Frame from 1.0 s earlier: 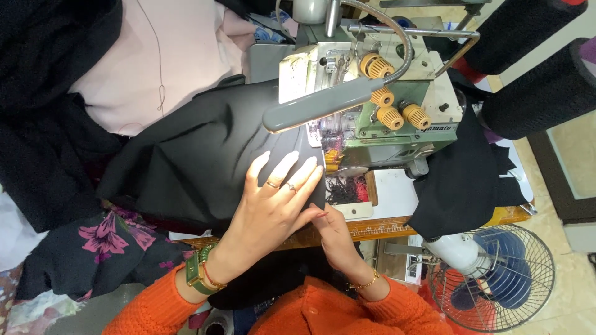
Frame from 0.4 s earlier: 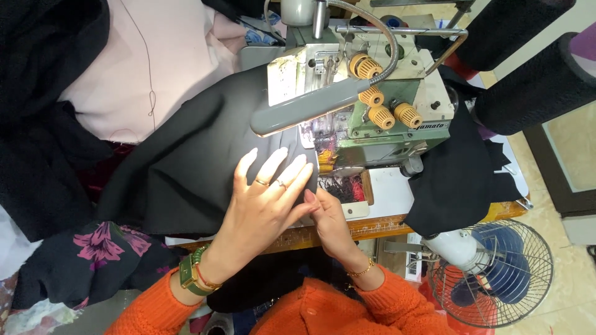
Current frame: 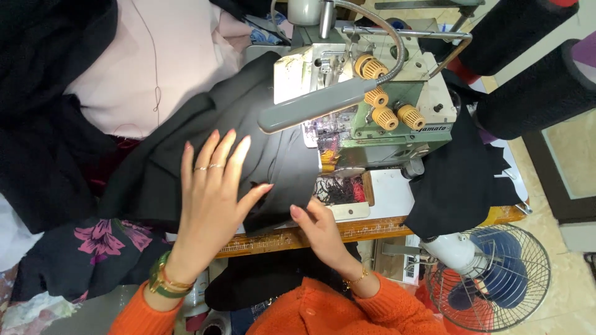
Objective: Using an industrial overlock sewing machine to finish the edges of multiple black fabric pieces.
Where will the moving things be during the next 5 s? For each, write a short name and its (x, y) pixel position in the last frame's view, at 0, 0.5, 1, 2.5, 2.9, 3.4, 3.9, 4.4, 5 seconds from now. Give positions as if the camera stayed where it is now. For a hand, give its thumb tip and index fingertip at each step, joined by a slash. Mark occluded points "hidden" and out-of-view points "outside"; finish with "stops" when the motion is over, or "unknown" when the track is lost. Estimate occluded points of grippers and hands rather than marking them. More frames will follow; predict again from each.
large black fabric piece: (237, 144) (241, 171) (220, 164) (218, 160) (216, 161) (216, 161) (214, 161) (219, 162) (213, 155)
left hand: (267, 186)/(246, 141) (158, 123)/(153, 122) (316, 202)/(315, 174) (313, 202)/(316, 178) (311, 203)/(314, 179) (310, 203)/(314, 180) (313, 203)/(313, 172) (319, 204)/(318, 172) (315, 201)/(314, 172)
right hand: (294, 208)/(285, 202) (319, 223)/(295, 215) (330, 200)/(324, 184) (325, 151)/(330, 149) (321, 144)/(324, 142) (321, 140)/(327, 140) (336, 195)/(329, 183) (309, 215)/(301, 216) (309, 203)/(299, 203)

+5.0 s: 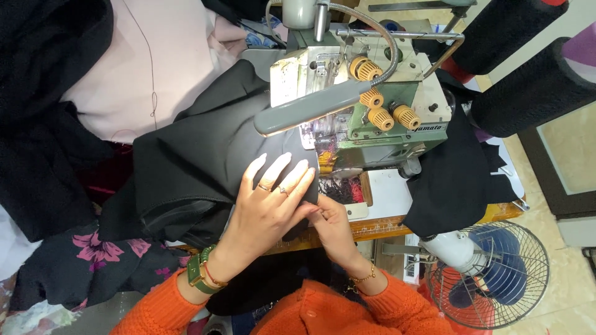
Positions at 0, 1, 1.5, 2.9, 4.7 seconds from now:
large black fabric piece: (212, 158) (205, 154) (201, 155) (226, 189) (317, 273)
left hand: (315, 202)/(313, 173) (311, 192)/(311, 164) (306, 179)/(302, 154) (245, 126)/(236, 123) (260, 330)/(254, 302)
right hand: (309, 204)/(298, 205) (310, 181)/(297, 191) (306, 185)/(293, 193) (280, 215)/(274, 219) (555, 245)/(569, 256)

